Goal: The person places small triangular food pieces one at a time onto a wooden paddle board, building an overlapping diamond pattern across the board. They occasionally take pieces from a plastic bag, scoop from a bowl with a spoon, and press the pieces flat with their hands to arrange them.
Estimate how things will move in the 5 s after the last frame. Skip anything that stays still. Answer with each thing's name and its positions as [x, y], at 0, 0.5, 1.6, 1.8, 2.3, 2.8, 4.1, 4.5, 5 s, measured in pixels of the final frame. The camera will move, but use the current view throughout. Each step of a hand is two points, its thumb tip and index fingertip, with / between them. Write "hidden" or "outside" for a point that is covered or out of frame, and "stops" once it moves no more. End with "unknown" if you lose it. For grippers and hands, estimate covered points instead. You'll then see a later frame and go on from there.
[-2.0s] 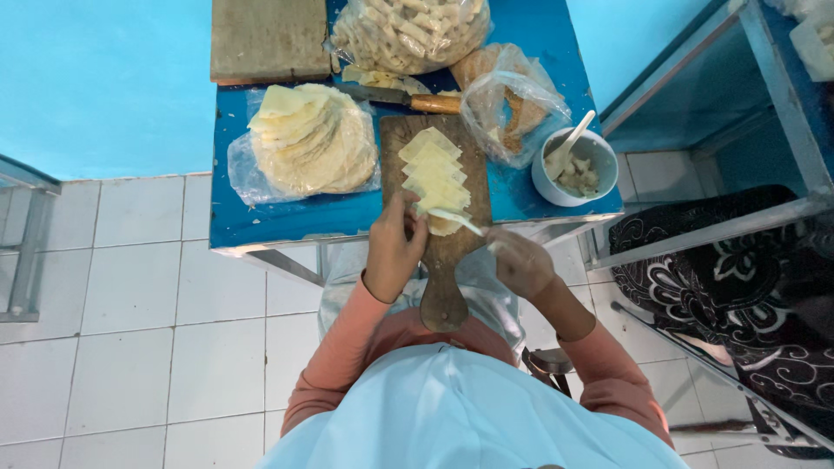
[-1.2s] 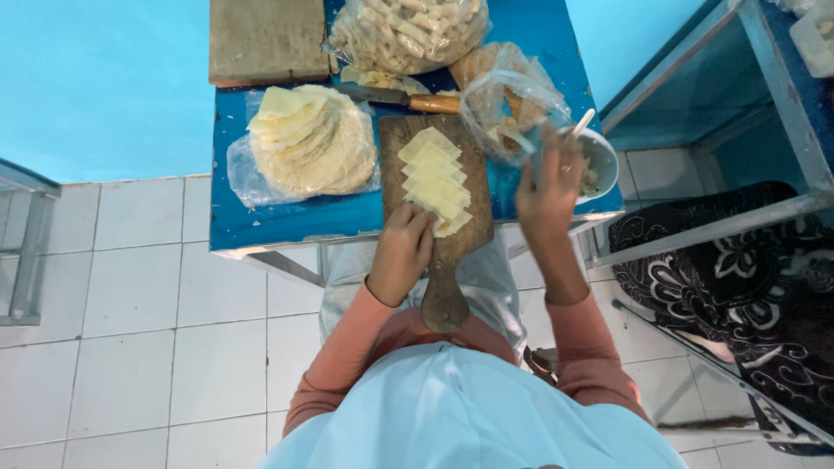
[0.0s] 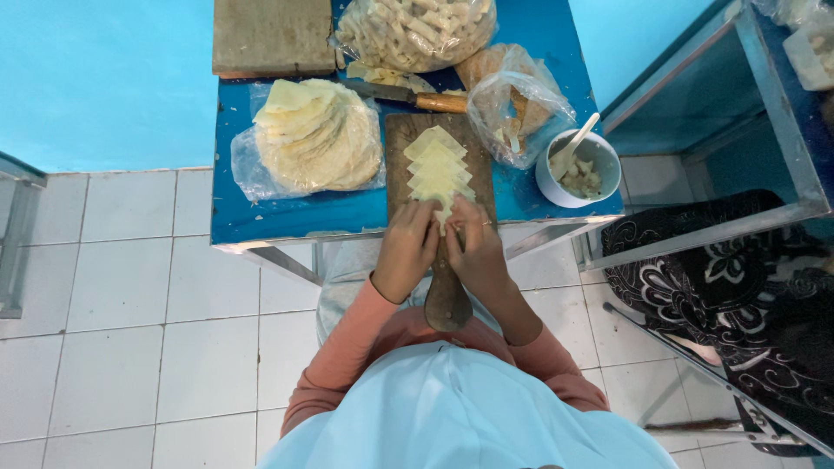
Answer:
white plastic spoon: [512, 137] [512, 137] [512, 137] [512, 137] [512, 137] [512, 137] [512, 137] [510, 130] [519, 119]
triangular pastry wrapper: [443, 216] [441, 224] [437, 215] [435, 214] [434, 206] [430, 194] hidden hidden hidden
left hand: [434, 225]/[437, 212] [437, 242]/[438, 219] [432, 221]/[435, 213] [430, 227]/[431, 215] [426, 210]/[426, 207] [424, 208]/[425, 198] [419, 195]/[397, 163] [431, 209]/[410, 197] [429, 211]/[419, 203]
right hand: [448, 228]/[457, 197] [455, 226]/[451, 195] [447, 224]/[447, 195] [447, 220]/[443, 185] [443, 214]/[440, 182] [437, 205]/[431, 182] outside [513, 144]/[528, 107] [543, 100]/[545, 80]

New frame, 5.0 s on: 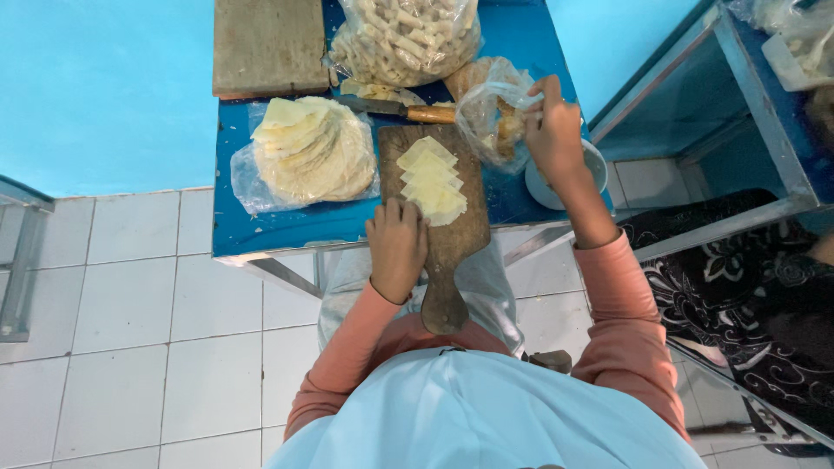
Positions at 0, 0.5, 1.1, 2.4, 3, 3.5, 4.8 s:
white plastic spoon: [511, 130] [509, 132] [536, 125] [492, 146] stops
left hand: [427, 223]/[417, 215] [428, 217]/[410, 203] [424, 221]/[407, 214] [427, 217]/[430, 208] [436, 219]/[437, 213] [437, 219]/[438, 212] [432, 219]/[431, 209]
right hand: [534, 111]/[535, 92] [528, 113]/[532, 95] [571, 103]/[587, 86] [533, 151]/[545, 133] [463, 208]/[475, 182] [452, 225]/[456, 202] [446, 214]/[443, 185]

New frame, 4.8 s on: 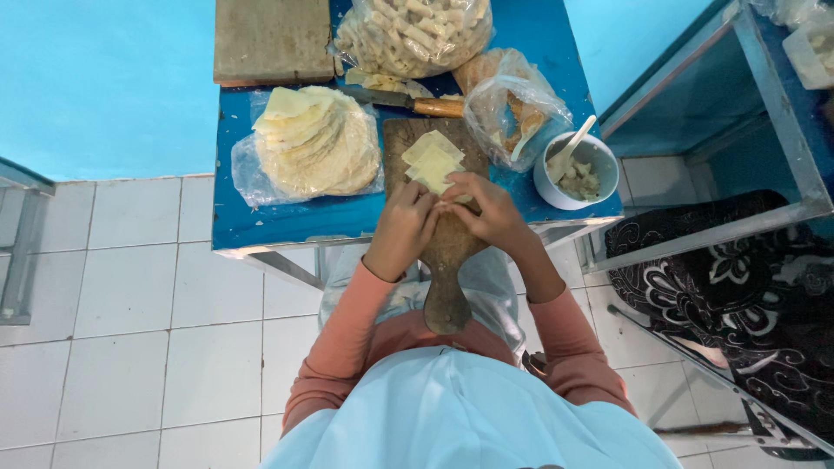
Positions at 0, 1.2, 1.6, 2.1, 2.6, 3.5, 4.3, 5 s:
white plastic spoon: [500, 141] [500, 141] [500, 141] [500, 141] [500, 141] [523, 115] [535, 113] [547, 121]
triangular pastry wrapper: [439, 199] [434, 187] [429, 175] [456, 176] hidden hidden hidden hidden
left hand: [436, 212]/[435, 202] [427, 193]/[426, 185] [423, 184]/[421, 165] [436, 180]/[415, 149] [417, 181]/[397, 156] [425, 187]/[411, 165] stops
right hand: [451, 207]/[448, 177] [444, 199]/[441, 166] [439, 175]/[440, 131] [461, 171]/[460, 126] outside [542, 104]/[544, 83] [557, 101]/[561, 81] [582, 109]/[596, 90]

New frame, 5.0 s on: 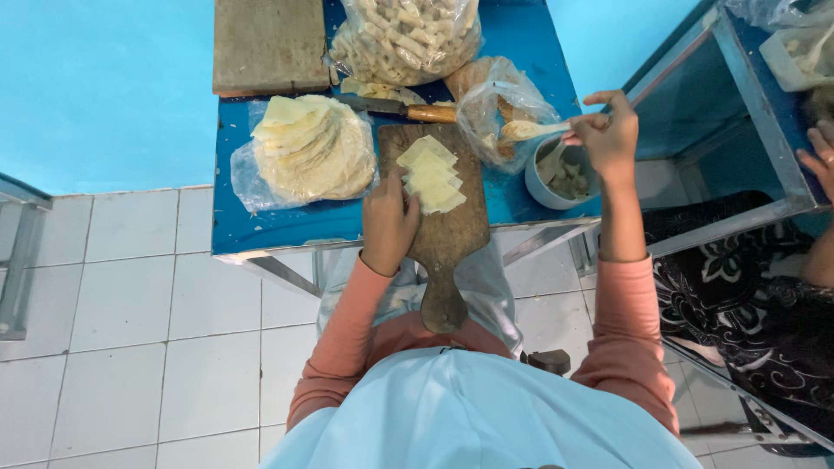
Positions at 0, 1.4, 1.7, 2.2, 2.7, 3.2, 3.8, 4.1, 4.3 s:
white plastic spoon: [537, 129] [516, 154] [526, 145] [481, 178] [467, 187] [472, 181] [506, 142] stops
left hand: [415, 196]/[407, 172] [418, 198]/[412, 175] [418, 200]/[412, 175] [416, 198]/[417, 174] [419, 207]/[431, 188] [417, 206]/[428, 179] [424, 194]/[430, 176] [427, 200]/[430, 189] [429, 204]/[430, 197]
right hand: [571, 117]/[583, 98] [538, 151]/[545, 137] [560, 136]/[572, 119] [518, 169]/[534, 151] [497, 177]/[509, 161] [510, 173]/[525, 155] [490, 175]/[507, 149] [456, 203]/[470, 168] [452, 199]/[463, 165]

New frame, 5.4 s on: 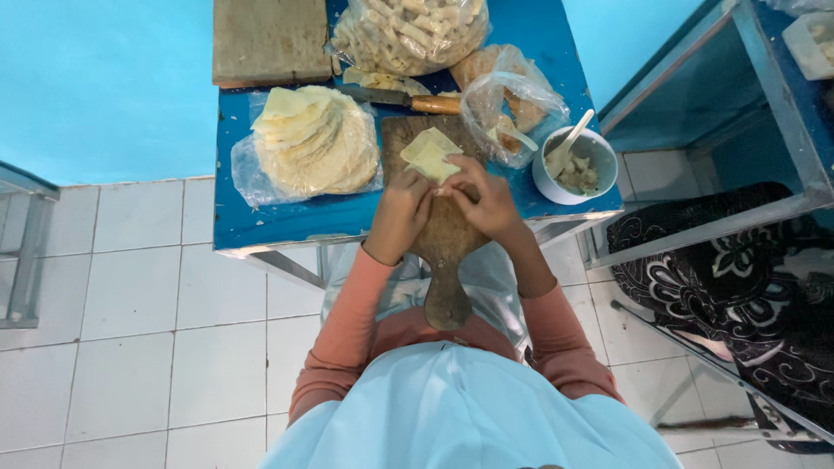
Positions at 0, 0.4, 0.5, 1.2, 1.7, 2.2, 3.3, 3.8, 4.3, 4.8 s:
triangular pastry wrapper: [439, 188] [438, 186] [436, 184] [433, 175] [433, 165] [433, 150] hidden hidden hidden hidden
left hand: [432, 192]/[432, 188] [431, 188]/[433, 182] [432, 191]/[433, 185] [428, 180]/[427, 177] [429, 174]/[425, 172] [422, 157]/[419, 142] [424, 173]/[403, 142] [432, 197]/[409, 180] [429, 189]/[419, 173] [425, 189]/[414, 170]
right hand: [448, 191]/[448, 155] [447, 189]/[443, 150] [444, 195]/[442, 152] [445, 179]/[435, 143] [440, 173]/[433, 141] [448, 158]/[452, 123] unknown

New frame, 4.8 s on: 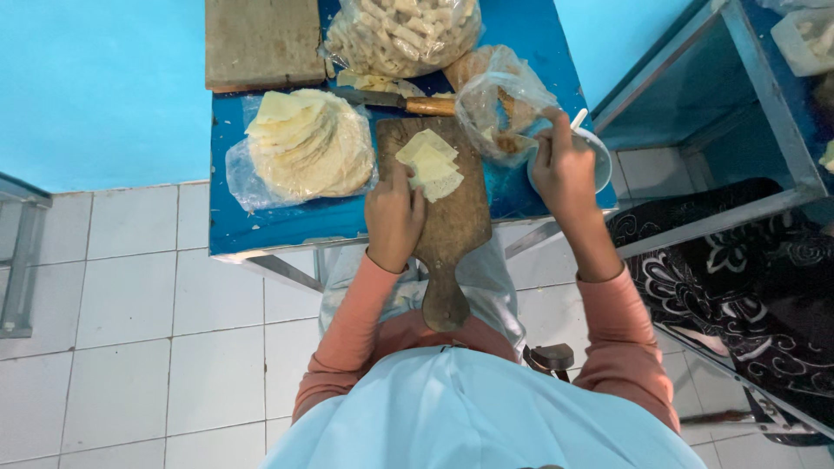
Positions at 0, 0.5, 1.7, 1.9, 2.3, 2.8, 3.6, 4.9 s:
white plastic spoon: [519, 138] [521, 141] [463, 168] [538, 138] [521, 135] stops
triangular pastry wrapper: [439, 181] [438, 181] [439, 181] [442, 182] [442, 181] [442, 178] [435, 180] [427, 167]
left hand: [419, 190]/[409, 171] [413, 195]/[414, 179] [420, 181]/[416, 167] [427, 185]/[424, 176] [426, 189]/[427, 183] [432, 184]/[430, 179] [432, 196]/[430, 182] [419, 170]/[419, 166]
right hand: [545, 135]/[548, 112] [549, 133]/[560, 113] [499, 186]/[494, 180] [550, 153]/[560, 145] [468, 180]/[482, 154] [448, 179]/[457, 138] [445, 183]/[444, 150] [435, 176]/[430, 131]

